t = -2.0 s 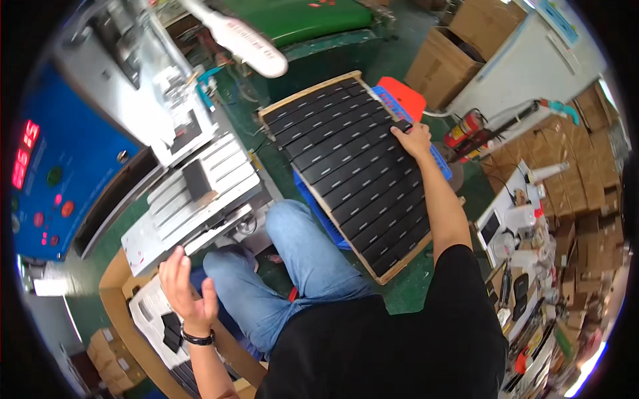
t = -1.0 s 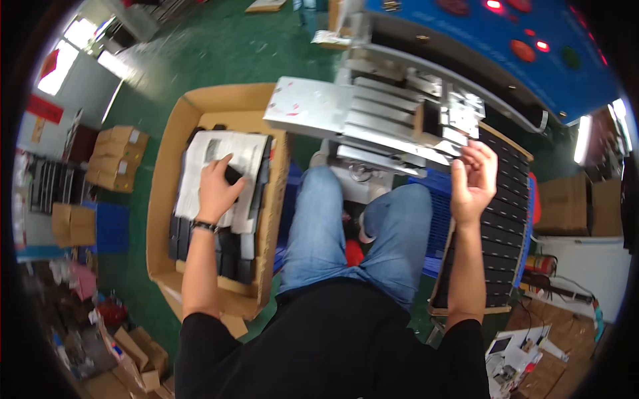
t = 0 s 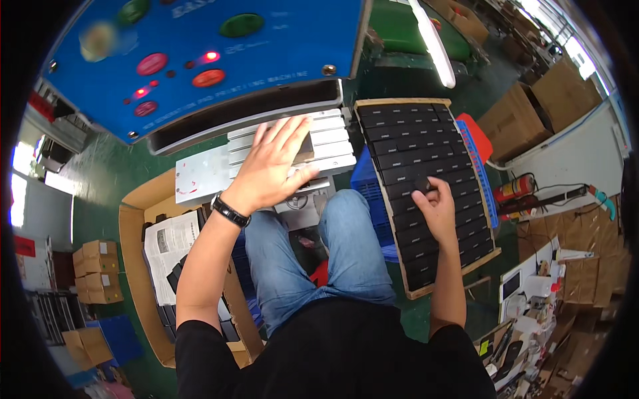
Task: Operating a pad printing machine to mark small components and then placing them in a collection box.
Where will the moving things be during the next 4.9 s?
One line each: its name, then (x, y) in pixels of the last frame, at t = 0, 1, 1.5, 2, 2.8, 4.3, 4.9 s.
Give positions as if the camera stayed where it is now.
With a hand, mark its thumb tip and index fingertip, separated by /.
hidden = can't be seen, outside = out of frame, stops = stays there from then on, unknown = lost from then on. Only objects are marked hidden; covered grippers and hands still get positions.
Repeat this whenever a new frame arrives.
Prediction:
small black plastic case: (423, 186) (404, 196) hidden hidden hidden hidden hidden
small black plastic case: (305, 146) (297, 144) (297, 144) (318, 131) (430, 193) hidden hidden
small black plastic case: hidden (188, 272) (180, 264) (272, 150) (299, 132) stops
left hand: (310, 167)/(311, 125) (197, 284)/(194, 259) (188, 273)/(177, 250) (273, 167)/(270, 123) (247, 225)/(236, 195) (307, 158)/(291, 125) (304, 154)/(288, 122)
right hand: (409, 197)/(420, 180) (392, 194)/(412, 182) (340, 171)/(344, 144) (316, 157)/(324, 113) (415, 189)/(439, 185) (267, 49)/outside unknown

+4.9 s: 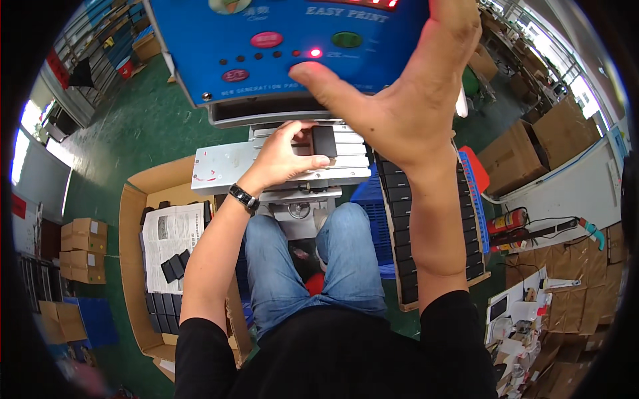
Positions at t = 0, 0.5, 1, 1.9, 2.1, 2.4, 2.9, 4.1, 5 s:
small black plastic case: (323, 142) (264, 170) (309, 153) (309, 153) (309, 153) (309, 153) (309, 153) (347, 142) (441, 209)
small black plastic case: hidden hidden hidden (181, 262) (181, 262) (185, 260) (187, 246) (306, 153) (317, 144)
left hand: (326, 163)/(312, 131) (243, 163)/(239, 138) (292, 152)/(292, 141) (285, 248)/(282, 222) (193, 266)/(183, 242) (190, 272)/(180, 245) (191, 254)/(187, 242) (298, 170)/(305, 132) (188, 241)/(180, 218)
right hand: (313, 66)/outside (276, 56)/outside (302, 79)/outside unknown

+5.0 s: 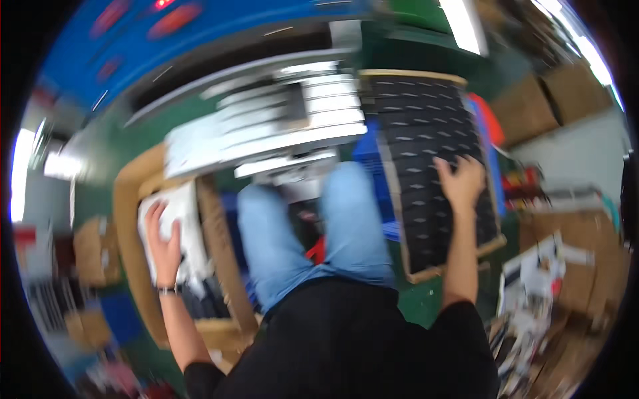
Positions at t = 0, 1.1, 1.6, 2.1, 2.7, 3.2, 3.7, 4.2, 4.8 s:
small black plastic case: (295, 102) (295, 102) (383, 105) (479, 176) hidden hidden hidden hidden hidden
small black plastic case: hidden (178, 192) (300, 101) (302, 98) (302, 98) (302, 98) (312, 93) (497, 172) (483, 158)
small black plastic case: hidden hidden hidden hidden (180, 250) (175, 246) (249, 124) (304, 107) (302, 101)
left hand: (180, 227)/(168, 205) (184, 205)/(173, 171) (294, 127)/(302, 87) (285, 203)/(291, 158) (177, 263)/(168, 236) (183, 255)/(174, 229) (258, 147)/(250, 118) (303, 128)/(309, 91) (164, 234)/(149, 228)
right hand: (442, 163)/(462, 162) (327, 126)/(329, 81) (374, 138)/(384, 93) (465, 170)/(484, 172) (460, 135)/(468, 124) (369, 120)/(367, 97) (323, 124)/(326, 79) (483, 173)/(497, 169) (475, 154)/(485, 159)

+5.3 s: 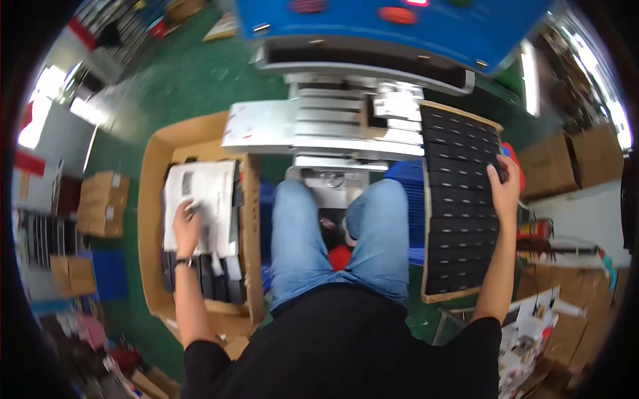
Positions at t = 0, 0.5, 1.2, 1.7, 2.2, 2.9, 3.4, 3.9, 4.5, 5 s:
small black plastic case: (376, 113) (376, 113) (452, 149) (454, 232) hidden hidden hidden hidden hidden hidden
small black plastic case: (192, 209) (215, 205) (379, 114) (377, 111) (377, 111) (377, 111) (377, 111) (438, 126) (475, 228) hidden
small black plastic case: hidden hidden hidden hidden hidden (208, 224) (208, 210) (368, 111) (378, 109) (378, 109)
left hand: (196, 216)/(193, 203) (221, 210)/(210, 194) (373, 136)/(382, 100) (304, 226)/(303, 178) (226, 303)/(227, 270) (224, 245)/(219, 219) (213, 221)/(207, 197) (357, 137)/(365, 98) (329, 204)/(341, 162) (219, 229)/(215, 202)
right hand: (490, 171)/(497, 160) (425, 141)/(428, 116) (436, 172)/(453, 139) (441, 227)/(465, 225) (444, 213)/(466, 209) (449, 201)/(463, 193) (422, 149)/(430, 118) (420, 154)/(436, 117) (463, 223)/(481, 224) (468, 209)/(481, 208)

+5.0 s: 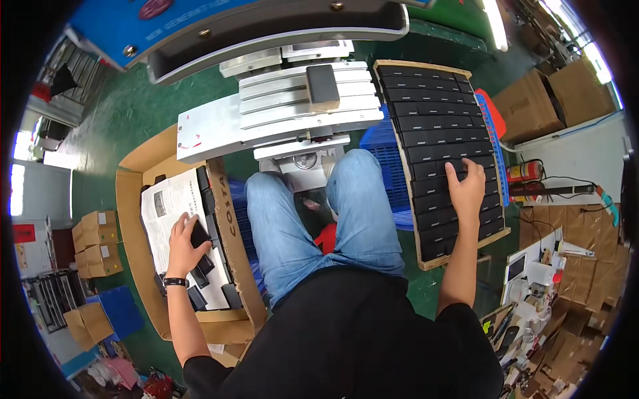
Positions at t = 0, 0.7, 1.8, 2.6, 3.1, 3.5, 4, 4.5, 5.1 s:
small black plastic case: (321, 85) (321, 85) (475, 167) (475, 177) (451, 168) (451, 168) hidden hidden hidden
small black plastic case: (199, 234) (197, 224) (324, 89) (320, 88) (313, 92) (324, 90) (322, 89) (322, 89) (321, 81)
small black plastic case: hidden hidden hidden hidden hidden hidden (183, 233) (182, 234) (227, 128)
left hand: (203, 241)/(192, 216) (205, 234)/(193, 207) (323, 104)/(332, 73) (307, 140)/(299, 97) (306, 109)/(292, 78) (299, 109)/(293, 77) (167, 194)/(156, 180) (189, 239)/(174, 224) (244, 146)/(225, 124)
right hand: (449, 166)/(464, 162) (385, 121)/(385, 96) (452, 164)/(468, 155) (464, 171)/(478, 168) (337, 109)/(341, 95) (334, 104)/(338, 92) (353, 105)/(355, 93) (360, 100)/(360, 90) (332, 108)/(333, 61)

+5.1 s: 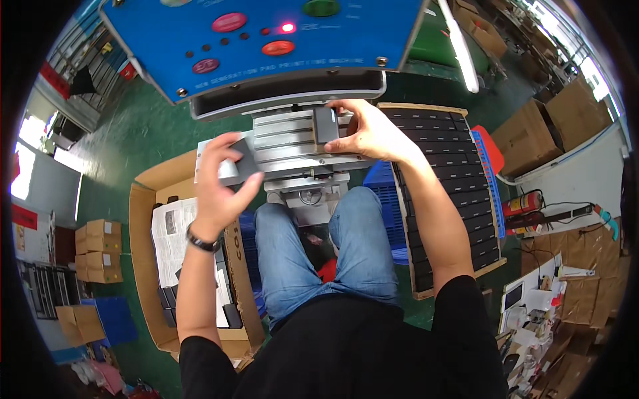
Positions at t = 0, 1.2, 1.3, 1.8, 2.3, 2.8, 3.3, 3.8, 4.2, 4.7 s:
small black plastic case: (326, 125) (481, 201) (485, 198) hidden hidden hidden hidden hidden hidden hidden
small black plastic case: (245, 160) (322, 130) (322, 130) (322, 130) (322, 130) (405, 135) (495, 198) (487, 201) (485, 174) hidden
small black plastic case: hidden hidden hidden (195, 252) (185, 220) (321, 127) (327, 131) stops
small black plastic case: hidden hidden hidden hidden (206, 276) (207, 277) (207, 278) (207, 279) (205, 276) (239, 178)
left hand: (257, 177)/(242, 155) (199, 263)/(187, 238) (209, 277)/(198, 250) (204, 259)/(192, 243) (195, 226)/(186, 203) (317, 151)/(313, 118) (325, 196)/(331, 153) (207, 282)/(200, 257) (208, 283)/(203, 261) (251, 193)/(253, 166)
right hand: (336, 149)/(339, 106) (474, 196)/(485, 195) (475, 194)/(485, 190) (441, 160)/(448, 146) (349, 149)/(350, 114) (398, 161)/(409, 126) (484, 200)/(499, 194) (478, 198)/(490, 199) (472, 174)/(479, 166) (327, 147)/(335, 108)

